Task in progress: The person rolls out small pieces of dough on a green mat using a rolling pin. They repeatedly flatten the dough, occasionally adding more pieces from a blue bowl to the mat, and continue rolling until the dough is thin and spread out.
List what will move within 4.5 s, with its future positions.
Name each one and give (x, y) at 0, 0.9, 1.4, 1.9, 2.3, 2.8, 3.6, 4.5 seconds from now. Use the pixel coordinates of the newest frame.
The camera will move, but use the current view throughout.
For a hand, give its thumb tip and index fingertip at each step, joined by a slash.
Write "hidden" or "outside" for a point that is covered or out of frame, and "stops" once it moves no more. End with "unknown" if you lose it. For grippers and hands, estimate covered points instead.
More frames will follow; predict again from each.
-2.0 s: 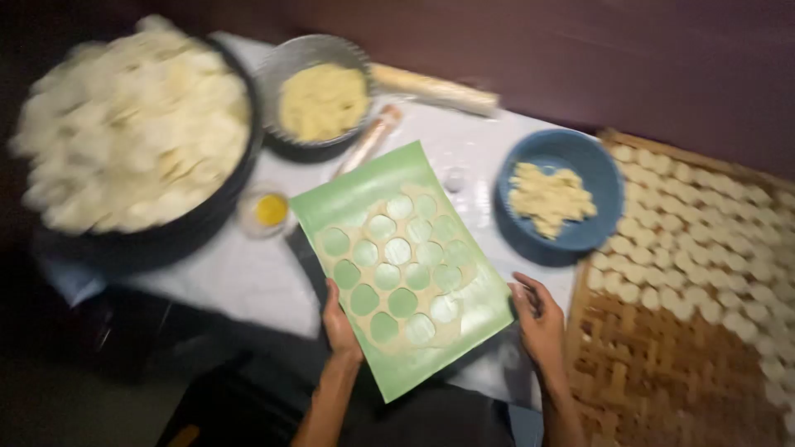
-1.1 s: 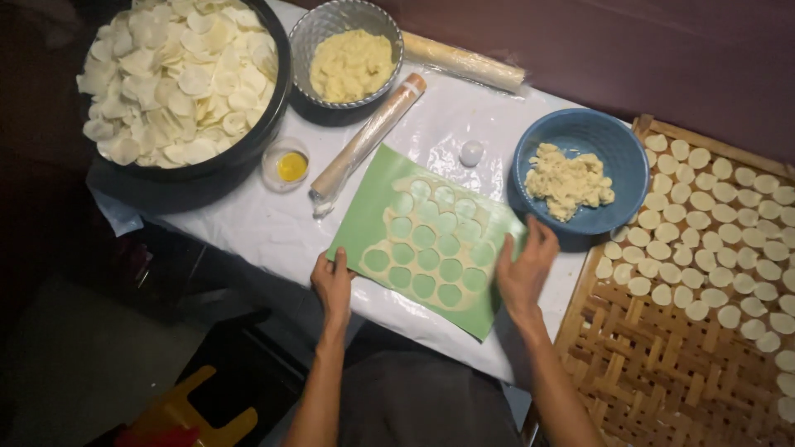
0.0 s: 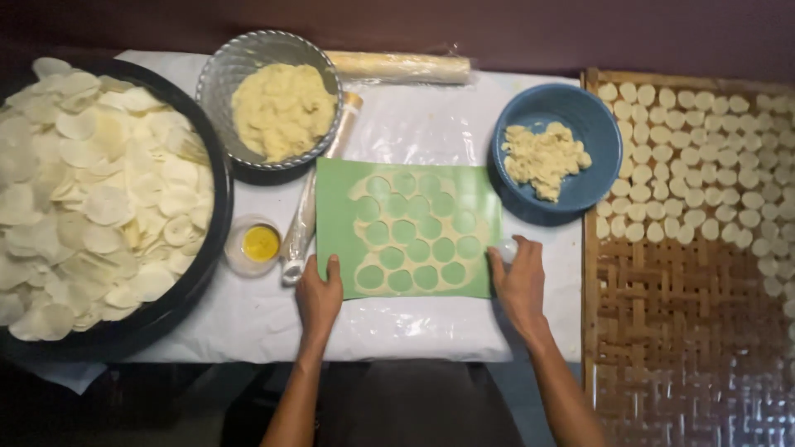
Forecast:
small piece of dough: (415, 232) (407, 229) (406, 228) (410, 225) (411, 216) (416, 214) (407, 211) (415, 203)
small white round cutter cap: (507, 251) (455, 260) (461, 281) (446, 282) hidden hidden (400, 231) (366, 261)
right hand: (489, 250)/(514, 236) (444, 263)/(466, 251) (449, 290)/(472, 277) (436, 288)/(458, 269) (382, 281)/(399, 263) (371, 279)/(394, 264) (387, 237)/(413, 231) (354, 265)/(380, 262)

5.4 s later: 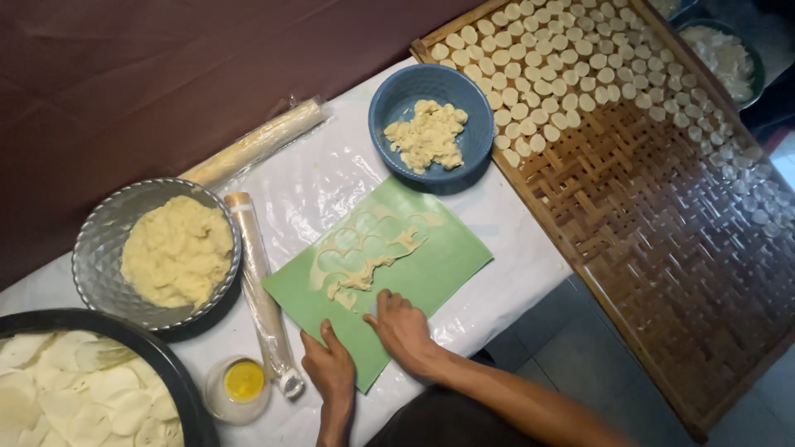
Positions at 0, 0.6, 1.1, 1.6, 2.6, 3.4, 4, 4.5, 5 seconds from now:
small white round cutter cap: (374, 309) (335, 290) (320, 276) (463, 251) (432, 218) (406, 251) (396, 236) (406, 207) (407, 210)
left hand: (326, 326)/(321, 330) (327, 328)/(328, 334) (329, 330)/(332, 339) (335, 334)/(324, 336) (332, 330)/(321, 338) (342, 325)/(330, 329) stops
right hand: (366, 316)/(390, 299) (328, 297)/(352, 289) (308, 282)/(337, 277) (455, 255)/(474, 255) (426, 223)/(444, 218) (398, 258)/(414, 245) (393, 242)/(403, 226) (399, 212)/(416, 203) (398, 215)/(417, 203)

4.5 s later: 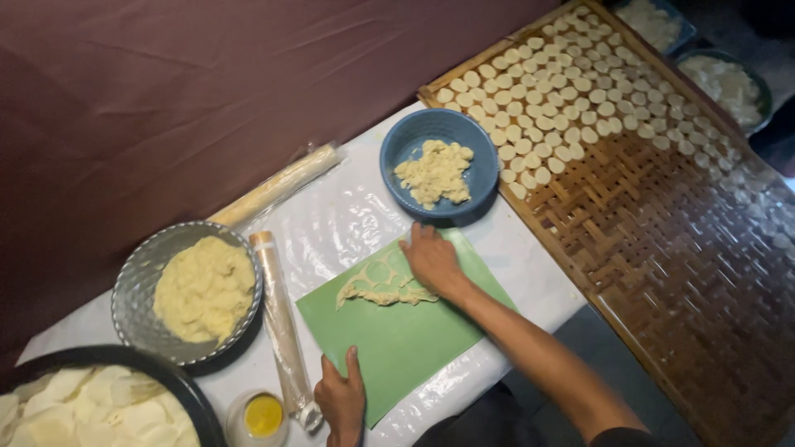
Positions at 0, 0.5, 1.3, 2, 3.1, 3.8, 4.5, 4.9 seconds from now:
small piece of dough: (385, 286) (385, 285) (384, 287) (369, 290) (387, 300) (394, 303) (408, 299) (405, 294)
small white round cutter cap: (409, 237) (408, 241) (405, 241) (370, 272) (391, 240) (400, 242) stops
right hand: (402, 242)/(419, 233) (402, 245)/(420, 233) (399, 245)/(417, 236) (363, 280)/(371, 254) (387, 253)/(394, 226) (373, 319)/(371, 304) (419, 297)/(424, 275) (395, 311)/(391, 298)

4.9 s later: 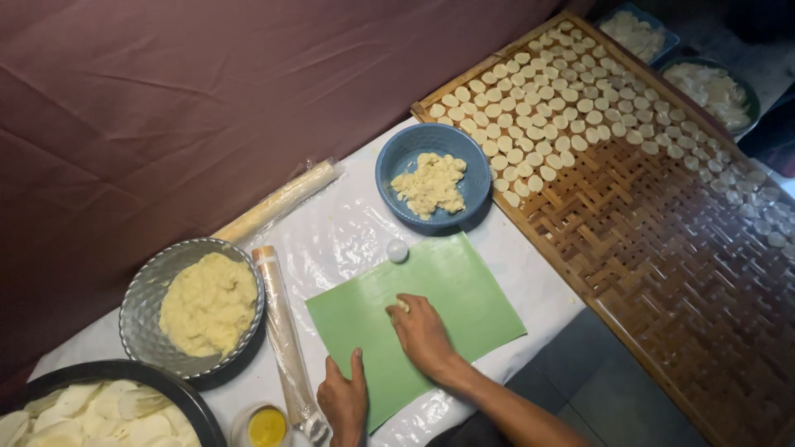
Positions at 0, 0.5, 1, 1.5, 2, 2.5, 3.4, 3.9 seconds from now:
small piece of dough: (404, 305) (406, 316) (415, 319) stops
left hand: (357, 355)/(345, 366) (363, 359)/(325, 346) (409, 336)/(404, 321) (403, 339)/(396, 318) (408, 335)/(411, 316) (416, 327)/(414, 312) (412, 324)/(409, 316) (413, 330)/(406, 313)
right hand: (394, 322)/(391, 309) (416, 322)/(413, 299) (424, 331)/(414, 299) (429, 328)/(419, 306) (421, 334)/(414, 307) (427, 320)/(420, 309) (428, 320)/(418, 311) (434, 323)/(427, 314)

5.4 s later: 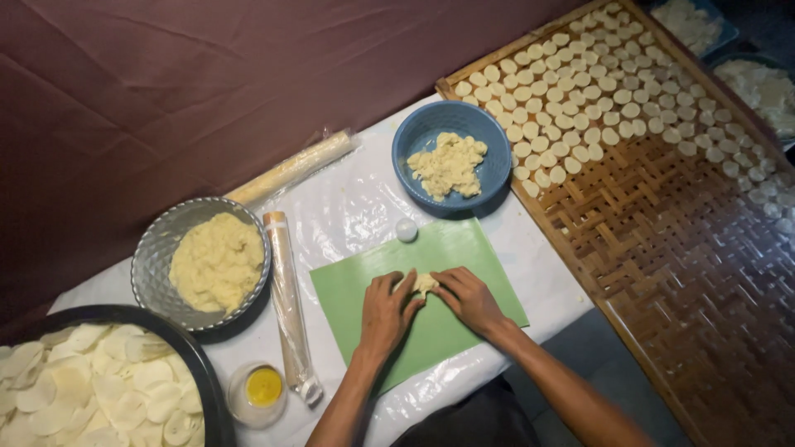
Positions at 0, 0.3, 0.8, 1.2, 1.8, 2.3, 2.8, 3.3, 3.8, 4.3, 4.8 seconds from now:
green mat: (419, 303) (419, 303) (419, 303) (419, 303) (419, 303) (419, 303) (419, 303) (416, 301) (421, 290) (420, 282) (423, 277)
small piece of dough: (425, 284) (424, 280) (427, 281) (424, 280) (419, 278) (412, 289) (408, 287) (419, 268) stops
plastic-wrapped rolling pin with orange tip: (288, 307) (288, 307) (288, 307) (288, 307) (288, 307) (288, 307) (288, 307) (282, 303) (302, 268) (409, 277) (409, 269)
left hand: (424, 303)/(416, 275) (420, 296)/(414, 271) (428, 289)/(424, 278) (423, 289)/(418, 279) (415, 291)/(402, 274) (415, 297)/(404, 281) (414, 315)/(395, 283) (313, 338)/(273, 328) (327, 326)/(298, 310) (370, 321)/(364, 308) (381, 317)/(370, 302)
right hand: (435, 289)/(431, 278) (441, 286)/(430, 272) (437, 283)/(435, 277) (436, 282)/(432, 276) (433, 284)/(428, 269) (418, 291)/(410, 281) (422, 304)/(409, 280) (420, 241)/(413, 232) (488, 250)/(491, 241) (495, 249)/(493, 240) (495, 249)/(497, 237)

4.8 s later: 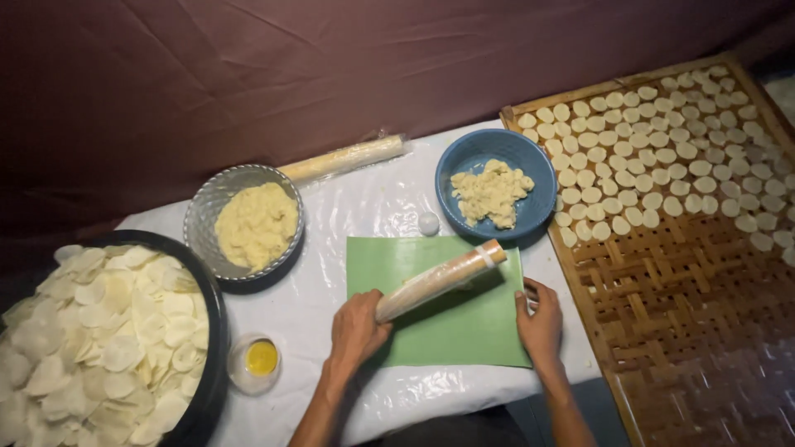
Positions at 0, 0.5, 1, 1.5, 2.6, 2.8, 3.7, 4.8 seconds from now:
plastic-wrapped rolling pin with orange tip: (426, 287) (439, 292) (417, 270) (432, 281) (430, 275) (426, 266) (432, 294) (430, 324)
blue bowl with dough scraps: (496, 185) (495, 181) (486, 144) stops
left hand: (385, 324)/(379, 306) (391, 321)/(390, 297) (375, 301)/(370, 279) (417, 298)/(399, 276) (407, 248)/(390, 215) (409, 231)/(384, 197) (403, 279)/(395, 244) (399, 311)/(388, 275)
right hand: (519, 294)/(525, 283) (531, 230)/(534, 222) (516, 193)/(521, 187) (469, 256)/(483, 262) (474, 249)/(491, 212) (469, 236)/(495, 202) (476, 276)/(497, 250) (477, 313)/(494, 286)

